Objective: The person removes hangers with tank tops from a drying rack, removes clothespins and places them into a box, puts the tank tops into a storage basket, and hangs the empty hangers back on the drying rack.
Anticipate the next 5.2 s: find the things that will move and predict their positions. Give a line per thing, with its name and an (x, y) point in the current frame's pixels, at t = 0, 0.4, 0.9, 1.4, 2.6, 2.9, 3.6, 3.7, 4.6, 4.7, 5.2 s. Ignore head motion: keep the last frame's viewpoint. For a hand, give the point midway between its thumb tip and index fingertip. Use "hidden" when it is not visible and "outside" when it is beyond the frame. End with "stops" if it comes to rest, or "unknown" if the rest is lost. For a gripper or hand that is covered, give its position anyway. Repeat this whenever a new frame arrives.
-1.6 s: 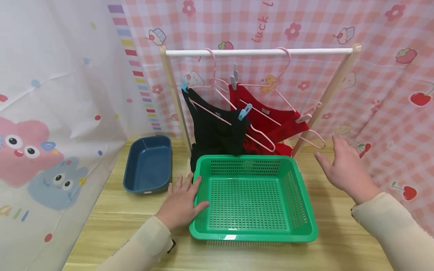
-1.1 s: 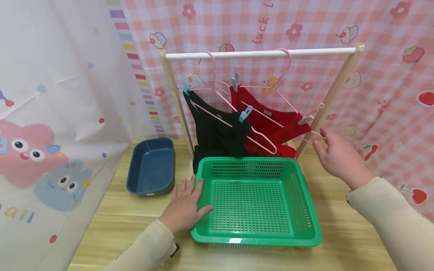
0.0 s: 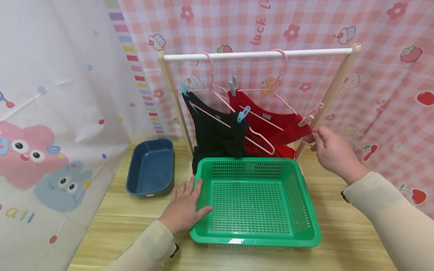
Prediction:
pink wire hanger: (274, 96) (278, 92) (284, 90) (294, 95) (307, 92) (309, 96) (313, 124) (314, 127) (318, 151) (318, 153) (311, 161)
red tank top: (269, 132) (270, 130) (273, 129) (278, 134) (282, 133) (284, 135) (286, 153) (287, 155) (286, 169) (286, 169) (285, 174)
right hand: (304, 136) (309, 134) (315, 134) (324, 141) (331, 143) (332, 148) (339, 172) (339, 176) (345, 203) (345, 205) (340, 212)

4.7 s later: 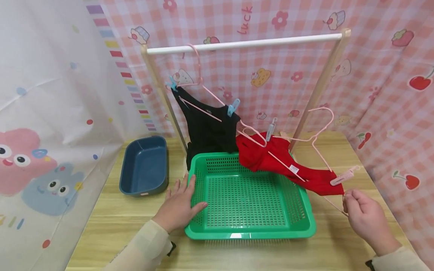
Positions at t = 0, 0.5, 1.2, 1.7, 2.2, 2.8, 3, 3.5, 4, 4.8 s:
pink wire hanger: (311, 144) (305, 153) (296, 170) (281, 181) (276, 183) (276, 184) (278, 184) (278, 184) (280, 184) hidden
red tank top: (279, 162) (279, 167) (276, 173) (271, 186) (268, 187) (267, 186) (267, 185) (267, 184) stops
right hand: (339, 195) (334, 202) (338, 213) (333, 218) (326, 220) (323, 222) (326, 222) (327, 220) (330, 218) unknown

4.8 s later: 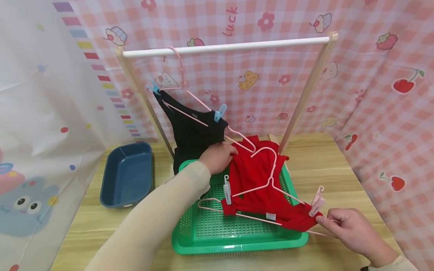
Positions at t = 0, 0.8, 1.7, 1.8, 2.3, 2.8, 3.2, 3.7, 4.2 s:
red tank top: (259, 187) (256, 184) (253, 187) (253, 187) (251, 188) (250, 189) (251, 189) (251, 192) (250, 194)
green plastic basket: (238, 206) (238, 206) (238, 208) (238, 208) (237, 214) (237, 216) (236, 210) (237, 215) (237, 216)
left hand: (234, 155) (233, 152) (222, 159) (222, 159) (223, 157) (223, 165) (225, 164) (223, 161) (225, 167)

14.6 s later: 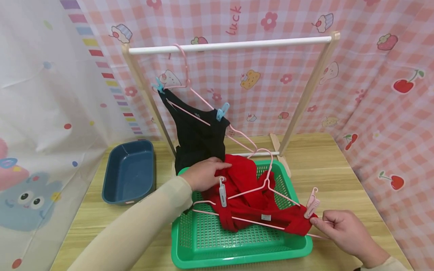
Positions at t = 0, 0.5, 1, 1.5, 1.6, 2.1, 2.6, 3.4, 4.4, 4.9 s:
left hand: (226, 171) (225, 169) (224, 171) (222, 176) (221, 176) (220, 173) (219, 176) (216, 179) (215, 186) (216, 185)

